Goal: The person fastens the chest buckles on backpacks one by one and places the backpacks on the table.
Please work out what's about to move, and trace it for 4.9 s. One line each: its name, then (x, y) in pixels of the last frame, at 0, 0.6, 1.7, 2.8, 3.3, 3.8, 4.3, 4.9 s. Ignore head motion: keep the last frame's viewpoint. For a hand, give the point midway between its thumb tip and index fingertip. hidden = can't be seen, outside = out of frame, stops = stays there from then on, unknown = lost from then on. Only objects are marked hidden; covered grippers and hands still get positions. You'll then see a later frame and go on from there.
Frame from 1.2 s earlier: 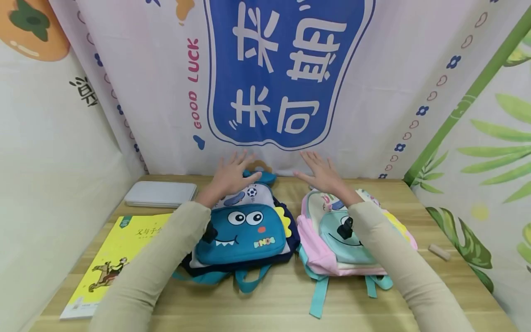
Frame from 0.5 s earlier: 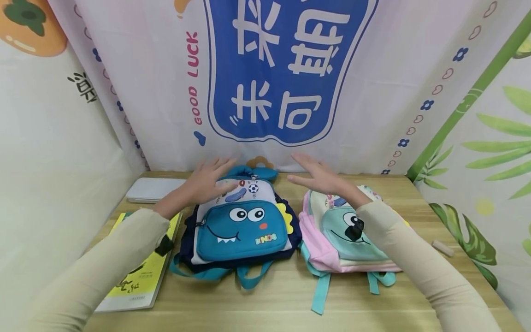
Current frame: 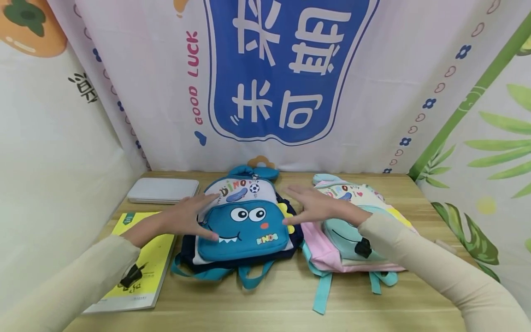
navy and teal dinosaur backpack: (242, 225) (243, 225) (250, 213) (264, 201) (262, 198) (249, 198) (234, 198) (232, 198)
left hand: (212, 213) (206, 232) (215, 224) (240, 218) (239, 217) (219, 211) (210, 165) (214, 166)
right hand: (274, 203) (279, 227) (279, 197) (270, 168) (255, 165) (232, 168) (215, 170) (213, 170)

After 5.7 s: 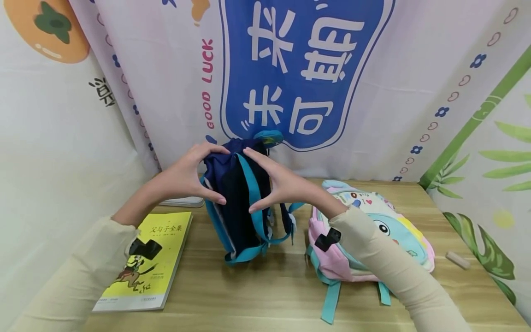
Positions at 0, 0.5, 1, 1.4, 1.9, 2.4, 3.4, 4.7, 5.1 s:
navy and teal dinosaur backpack: (241, 200) (238, 198) (233, 199) (229, 201) (225, 201) (227, 208) (240, 217) (253, 218) (255, 219)
left hand: (221, 176) (215, 177) (207, 180) (202, 182) (196, 180) (194, 185) (200, 204) (202, 230) (204, 235)
right hand: (240, 178) (267, 184) (276, 207) (266, 222) (254, 226) (255, 227) (262, 235) (274, 233) (277, 234)

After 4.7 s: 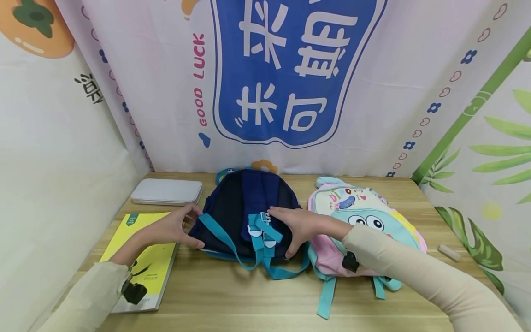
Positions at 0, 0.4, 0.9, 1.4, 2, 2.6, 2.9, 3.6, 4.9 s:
left hand: (196, 230) (198, 235) (206, 215) (251, 203) (257, 219) (248, 222) (247, 219) (243, 214) (238, 208)

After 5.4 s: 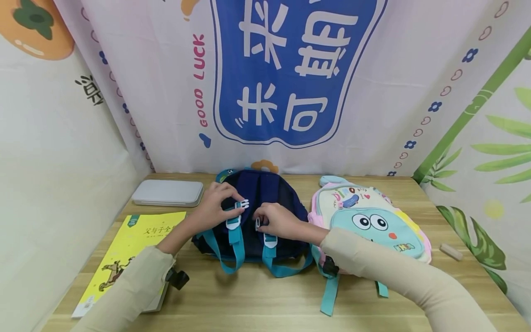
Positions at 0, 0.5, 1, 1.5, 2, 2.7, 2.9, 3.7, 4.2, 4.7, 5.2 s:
left hand: (237, 206) (236, 207) (238, 207) (242, 208) (246, 210) (247, 213) stops
right hand: (249, 225) (245, 226) (250, 217) (256, 211) (258, 206) (256, 209) (255, 210) (254, 211) stops

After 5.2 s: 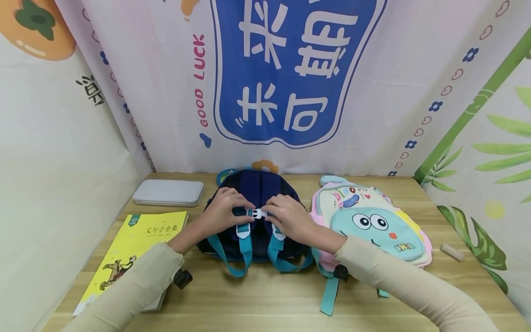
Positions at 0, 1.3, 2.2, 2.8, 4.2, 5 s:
left hand: (247, 215) (248, 214) (248, 214) (248, 214) (249, 222) (248, 226)
right hand: (256, 213) (256, 212) (254, 212) (253, 213) (253, 222) (254, 225)

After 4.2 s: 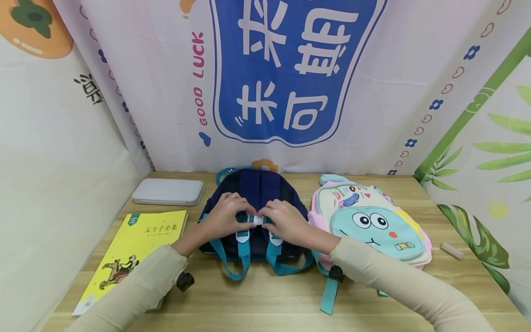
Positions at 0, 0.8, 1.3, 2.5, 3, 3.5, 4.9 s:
pink and mint dinosaur backpack: (368, 229) (368, 229) (368, 229) (368, 229) (368, 229) (368, 229) (362, 215)
left hand: (249, 221) (248, 225) (248, 224) (271, 207) (300, 211) (326, 235) (323, 232)
right hand: (253, 221) (254, 224) (254, 224) (277, 204) (314, 201) (355, 216) (397, 222)

